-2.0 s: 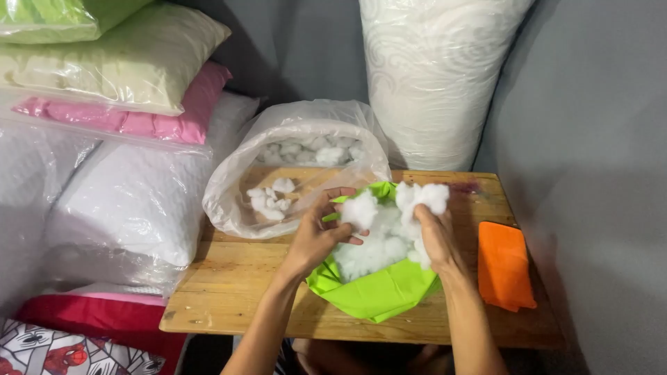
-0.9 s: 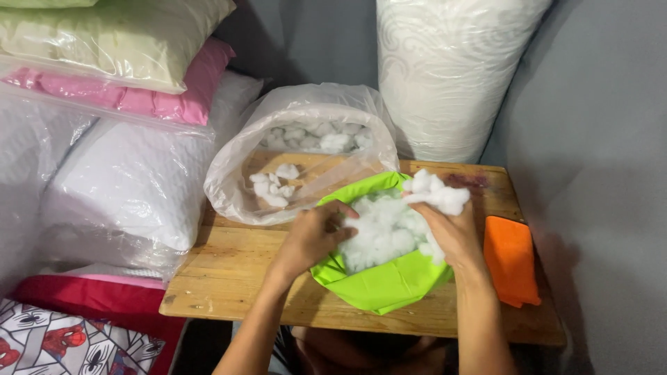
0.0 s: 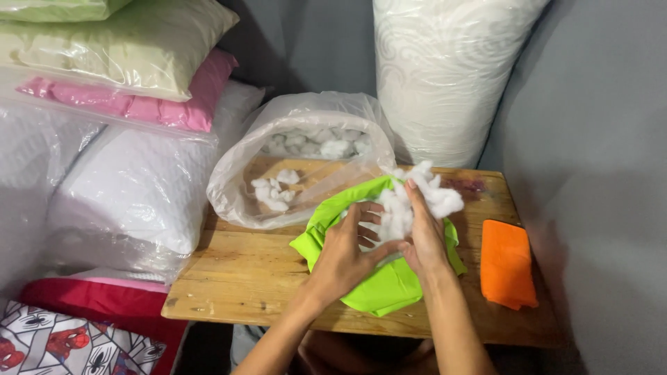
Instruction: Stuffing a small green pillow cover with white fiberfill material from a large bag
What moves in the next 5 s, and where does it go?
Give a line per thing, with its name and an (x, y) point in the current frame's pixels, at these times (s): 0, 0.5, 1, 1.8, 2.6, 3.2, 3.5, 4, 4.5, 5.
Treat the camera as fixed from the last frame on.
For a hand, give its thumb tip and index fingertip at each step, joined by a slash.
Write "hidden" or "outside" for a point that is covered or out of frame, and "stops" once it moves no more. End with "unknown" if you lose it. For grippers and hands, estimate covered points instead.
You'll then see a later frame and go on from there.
handful of white fiberfill: (422, 198) (475, 198) (462, 202) (451, 204) (429, 204) (423, 203) (405, 207) (445, 202) (485, 194) (439, 199)
left hand: (403, 247)/(377, 210) (383, 224)/(382, 214) (403, 238)/(402, 226) (357, 210)/(355, 207) (397, 228)/(387, 203) (382, 224)/(375, 218) (372, 209)/(372, 201) (414, 246)/(391, 194) (348, 228)/(351, 217) (395, 242)/(374, 208)
right hand: (407, 182)/(405, 183) (485, 173)/(479, 172) (468, 177)/(461, 176) (451, 191)/(450, 186) (434, 180)/(408, 182) (412, 191)/(415, 185) (380, 205)/(394, 193) (433, 182)/(430, 189) (488, 185)/(483, 177) (423, 187)/(428, 183)

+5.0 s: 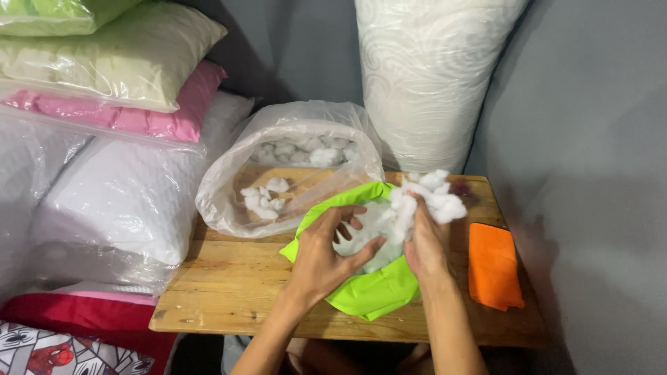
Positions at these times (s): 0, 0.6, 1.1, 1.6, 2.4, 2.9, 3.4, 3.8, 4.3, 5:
handful of white fiberfill: (425, 200) (437, 200) (445, 202) (428, 200) (456, 206) (412, 206) (417, 219) (439, 217) (423, 214) (413, 214)
left hand: (381, 243)/(360, 210) (354, 208)/(353, 196) (377, 236)/(373, 227) (381, 217)/(378, 206) (389, 249)/(382, 251) (395, 227)/(380, 212) (376, 222)/(369, 211) (329, 189)/(342, 197) (371, 213)/(361, 202) (363, 216)/(362, 207)
right hand: (409, 189)/(414, 184) (422, 198)/(425, 194) (435, 187)/(439, 180) (411, 195)/(417, 189) (440, 192)/(442, 198) (400, 194)/(394, 189) (377, 219)/(389, 194) (397, 216)/(404, 216) (381, 204)/(390, 204) (378, 213)/(385, 212)

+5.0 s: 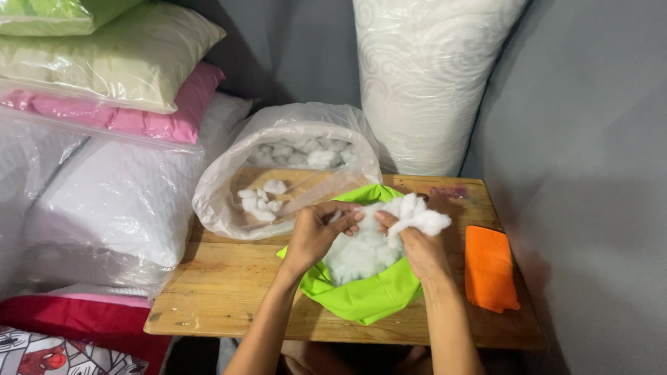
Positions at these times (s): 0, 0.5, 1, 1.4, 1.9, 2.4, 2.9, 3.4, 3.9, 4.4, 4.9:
handful of white fiberfill: (412, 217) (440, 216) (421, 220) (428, 224) (459, 221) (451, 218) (440, 207) (450, 204) (444, 205) (432, 205) (444, 206)
left hand: (363, 219)/(361, 209) (390, 278)/(376, 228) (375, 217)/(375, 206) (364, 213)/(363, 209) (338, 191)/(339, 177) (373, 209)/(369, 208) (367, 189)/(372, 183) (352, 209)/(353, 210) (372, 209)/(375, 200) (398, 232)/(397, 213) (353, 202)/(355, 200)
right hand: (377, 215)/(385, 215) (403, 210)/(420, 200) (377, 213)/(387, 214) (382, 216)/(394, 218) (417, 209)/(435, 209) (404, 208)/(421, 202) (406, 194)/(409, 193) (433, 199)/(427, 190) (438, 196)/(429, 196) (419, 194)/(409, 197) (430, 201)/(424, 203)

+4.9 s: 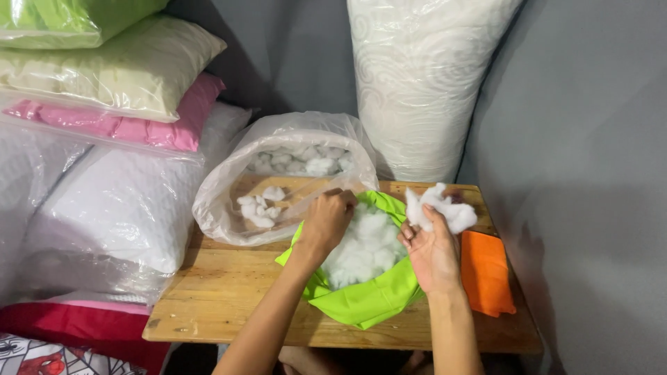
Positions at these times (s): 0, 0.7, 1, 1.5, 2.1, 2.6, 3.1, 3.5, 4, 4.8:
handful of white fiberfill: (438, 210) (405, 212) (417, 214) (430, 215) (429, 217) (423, 214) (393, 221) (371, 219) (400, 241) (364, 217)
left hand: (350, 208)/(352, 206) (382, 224)/(375, 193) (361, 223)/(361, 192) (342, 217)/(341, 217) (349, 226)/(357, 230) (356, 215)/(356, 215) (375, 212)/(373, 205) (352, 220)/(351, 203) (334, 215)/(332, 205) (351, 222)/(348, 209)
right hand: (424, 206)/(419, 208) (389, 214)/(390, 208) (396, 215)/(398, 210) (407, 214)/(407, 212) (407, 216)/(405, 211) (400, 214)/(399, 211) (376, 226)/(374, 225) (367, 220)/(375, 197) (397, 230)/(398, 238) (349, 220)/(356, 218)

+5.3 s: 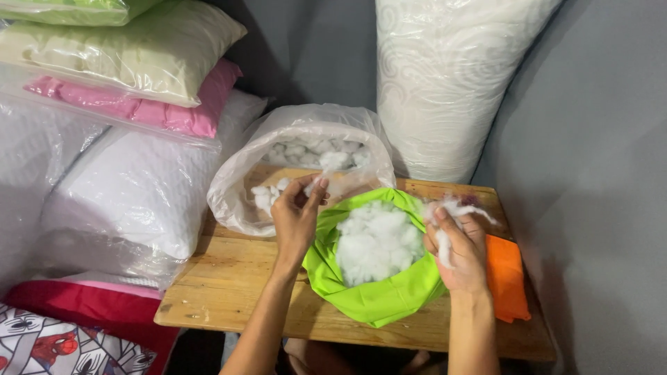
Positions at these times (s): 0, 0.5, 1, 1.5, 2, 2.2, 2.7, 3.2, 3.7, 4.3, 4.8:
handful of white fiberfill: (448, 219) (413, 206) (388, 226) (354, 280) (361, 276) (345, 289) (354, 275) (364, 259) (356, 250) (387, 237) (373, 242)
left hand: (323, 182)/(320, 177) (363, 250)/(361, 243) (315, 233)/(312, 233) (323, 240)/(317, 256) (319, 239)/(301, 262) (323, 239)/(301, 260) (327, 238)/(324, 250) (315, 234)/(317, 246) (312, 236)/(315, 249) (318, 240)/(316, 246) (353, 244)/(360, 234)
right hand: (435, 204)/(437, 215) (389, 205)/(400, 199) (362, 231)/(362, 216) (348, 288)/(344, 280) (352, 281)/(339, 276) (352, 289)/(350, 298) (336, 282)/(331, 273) (344, 263)/(343, 261) (337, 251)/(331, 237) (366, 226)/(356, 221) (373, 239)/(369, 222)

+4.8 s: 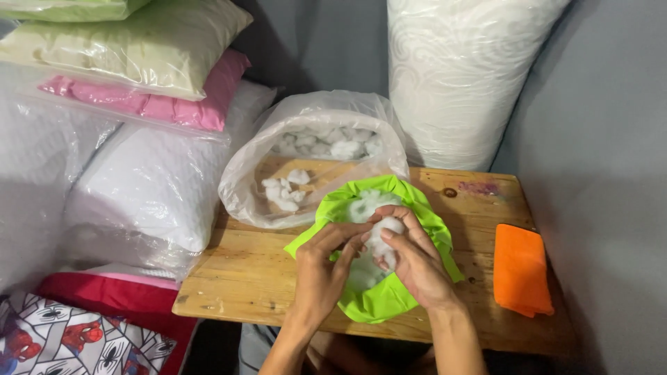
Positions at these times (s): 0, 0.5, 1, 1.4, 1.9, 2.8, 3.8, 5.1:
handful of white fiberfill: (385, 236) (387, 235) (392, 234) (391, 236) (392, 234) (431, 219) (427, 235) (356, 207)
left hand: (363, 238)/(370, 229) (387, 241)/(382, 220) (369, 230)/(373, 219) (379, 238)/(382, 231) (370, 235)/(379, 222) (365, 269)/(378, 257) (361, 249)/(358, 231) (320, 229)/(308, 207)
right hand: (384, 233)/(380, 215) (387, 236)/(389, 226) (391, 239)/(394, 221) (399, 235)/(388, 222) (383, 241)/(383, 214) (432, 217)/(441, 217) (409, 225)/(415, 225) (360, 210)/(359, 202)

